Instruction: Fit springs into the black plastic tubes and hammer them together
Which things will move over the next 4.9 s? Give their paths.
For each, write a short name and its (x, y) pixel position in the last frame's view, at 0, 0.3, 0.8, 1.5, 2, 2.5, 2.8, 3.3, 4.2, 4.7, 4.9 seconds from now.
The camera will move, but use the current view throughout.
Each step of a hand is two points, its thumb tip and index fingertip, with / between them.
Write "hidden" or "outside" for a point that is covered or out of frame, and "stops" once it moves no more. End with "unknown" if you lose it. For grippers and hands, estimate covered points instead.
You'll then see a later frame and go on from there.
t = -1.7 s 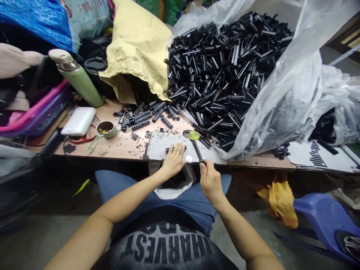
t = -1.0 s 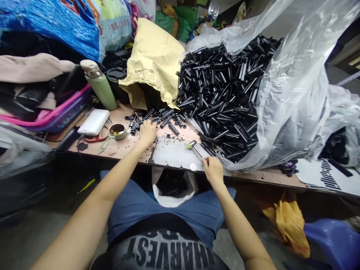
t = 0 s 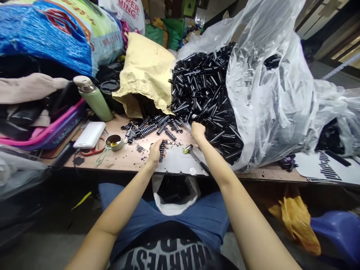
small hammer with yellow-green face: (198, 160) (198, 160) (198, 160) (198, 160) (198, 160) (198, 160) (198, 160) (198, 160) (204, 151) (183, 170) (188, 164)
black plastic tube: hidden (182, 138) (187, 143) (187, 143) (190, 144) (182, 160) (181, 162) (185, 166) (181, 161) (173, 165) (171, 162)
coil spring: (162, 151) (169, 141) (171, 131) (179, 140) (180, 145) (177, 163) (178, 165) hidden hidden hidden hidden
left hand: (163, 139)/(167, 140) (179, 140)/(175, 141) (179, 132)/(177, 129) (184, 141)/(182, 142) (190, 148)/(185, 149) (183, 146)/(185, 151) (185, 148)/(185, 155) (182, 165)/(186, 157) (177, 164)/(182, 159) (185, 171)/(184, 159) (184, 165)/(184, 155)
right hand: (193, 126)/(192, 125) (184, 129)/(182, 131) (191, 128)/(190, 130) (195, 159)/(194, 154) (190, 159)/(197, 138) (177, 176)/(185, 146) (176, 175)/(184, 148) (181, 171)/(188, 154) (204, 153)/(204, 157) (186, 172)/(188, 176) (190, 168)/(191, 173)

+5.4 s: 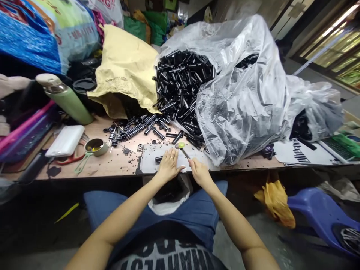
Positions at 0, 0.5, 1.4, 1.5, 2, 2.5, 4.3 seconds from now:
small hammer with yellow-green face: (188, 157) (180, 157) (199, 163) stops
black plastic tube: hidden hidden hidden hidden (169, 135) (169, 135) (173, 142)
coil spring: (159, 134) (159, 134) (159, 134) (156, 136) (146, 150) (146, 150) (153, 146)
left hand: (181, 165)/(177, 152) (174, 159)/(178, 152) (150, 131)/(151, 128) (151, 130)/(151, 127) (147, 153)/(147, 145) (149, 150)/(150, 143) (159, 145)/(157, 137)
right hand: (190, 161)/(189, 167) (181, 162)/(183, 165) (164, 138)/(164, 140) (162, 140)/(161, 142) (153, 142)/(152, 140) (150, 146)/(147, 143) (168, 142)/(167, 142)

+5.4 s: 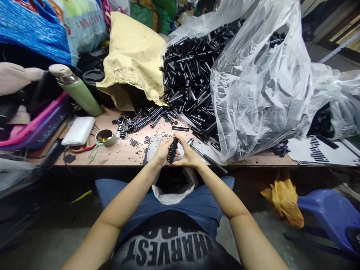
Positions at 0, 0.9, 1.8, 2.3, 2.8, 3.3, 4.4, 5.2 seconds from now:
small hammer with yellow-green face: (206, 157) (201, 155) (180, 153) (194, 150) (200, 152) (212, 157) (212, 157) (199, 152)
black plastic tube: (181, 128) (181, 128) (181, 128) (181, 128) (172, 127) (188, 157) (173, 151) (177, 151)
coil spring: hidden hidden hidden hidden (165, 127) (162, 145) (170, 155) hidden
left hand: (175, 136)/(175, 141) (172, 152)/(178, 148) (176, 156)/(179, 149) (160, 117)/(159, 113) (174, 130)/(172, 130) (165, 134)/(165, 133) (175, 142)/(177, 142) (173, 154)/(178, 150)
right hand: (171, 165)/(175, 134) (196, 156)/(199, 153) (182, 158)/(183, 161) (188, 134)/(186, 134) (177, 128)/(176, 130) (183, 165)/(187, 146) (168, 162)/(173, 138) (196, 158)/(202, 158)

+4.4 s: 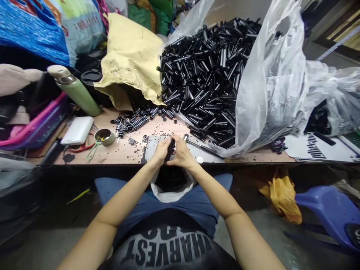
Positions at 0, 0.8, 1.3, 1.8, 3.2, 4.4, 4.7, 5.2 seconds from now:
small hammer with yellow-green face: (201, 147) (196, 149) (190, 154) (166, 164) (192, 146) stops
black plastic tube: hidden hidden hidden hidden hidden (177, 137) (190, 154) (175, 149)
coil spring: hidden hidden hidden hidden (161, 139) (173, 145) (167, 142) (172, 147)
left hand: (173, 139)/(175, 140) (171, 152)/(176, 147) (171, 153)/(176, 148) (181, 160)/(181, 147) (161, 129)/(162, 134) (174, 146)/(176, 139) (172, 141)/(175, 136) (173, 133)/(178, 139)
right hand: (166, 160)/(170, 136) (194, 155)/(200, 156) (195, 160)/(195, 162) (177, 168)/(179, 170) (188, 110)/(184, 110) (182, 130)/(169, 140) (187, 157)/(191, 141) (174, 158)/(177, 135)

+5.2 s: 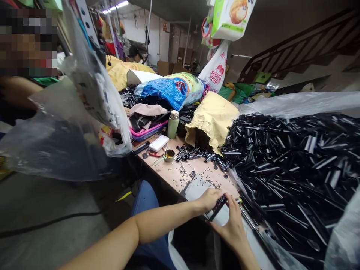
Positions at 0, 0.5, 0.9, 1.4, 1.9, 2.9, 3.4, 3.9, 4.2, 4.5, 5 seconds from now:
small hammer with yellow-green face: (256, 231) (256, 231) (256, 231) (255, 224) (240, 229) (214, 218) (238, 214) (248, 219) stops
black plastic tube: (218, 208) (218, 206) (209, 200) (214, 209) (212, 209) hidden hidden hidden hidden hidden hidden
black plastic tube: hidden hidden hidden hidden hidden hidden hidden hidden (220, 159) (213, 185) (218, 214)
coil spring: hidden hidden hidden hidden hidden hidden hidden hidden (206, 161) (208, 175) (211, 190)
left hand: (224, 190)/(225, 199) (222, 190)/(226, 199) (217, 195)/(221, 205) (211, 211)/(216, 207) (209, 209)/(217, 209) (216, 226)/(219, 208) unknown
right hand: (213, 217)/(227, 195) (210, 215)/(225, 193) (206, 217)/(219, 195) (244, 226)/(250, 226) (239, 237)/(234, 252) (214, 227)/(212, 238) (238, 219)/(240, 228) (235, 155)/(230, 153) (221, 161)/(219, 161) (206, 194)/(216, 172) (207, 225)/(223, 203)

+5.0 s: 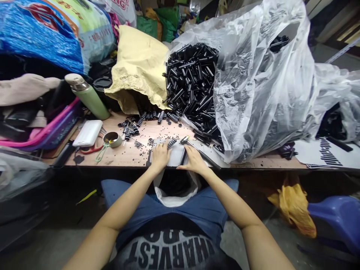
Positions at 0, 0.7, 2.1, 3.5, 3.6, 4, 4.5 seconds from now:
small hammer with yellow-green face: (202, 154) (202, 154) (202, 154) (199, 158) (200, 157) (178, 163) (194, 148)
black plastic tube: (183, 156) (185, 159) (173, 151) (181, 152) (181, 152) hidden hidden
left hand: (170, 149)/(170, 141) (167, 139)/(170, 137) (173, 139)/(177, 142) (176, 156)/(182, 151) (179, 157)/(182, 150) (185, 161)/(185, 150) (164, 118)/(163, 113)
right hand: (178, 169)/(184, 146) (181, 172)/(186, 146) (169, 160)/(173, 137) (205, 169)/(205, 173) (204, 169)/(205, 173) (188, 172)/(189, 172) (198, 150)/(201, 150)

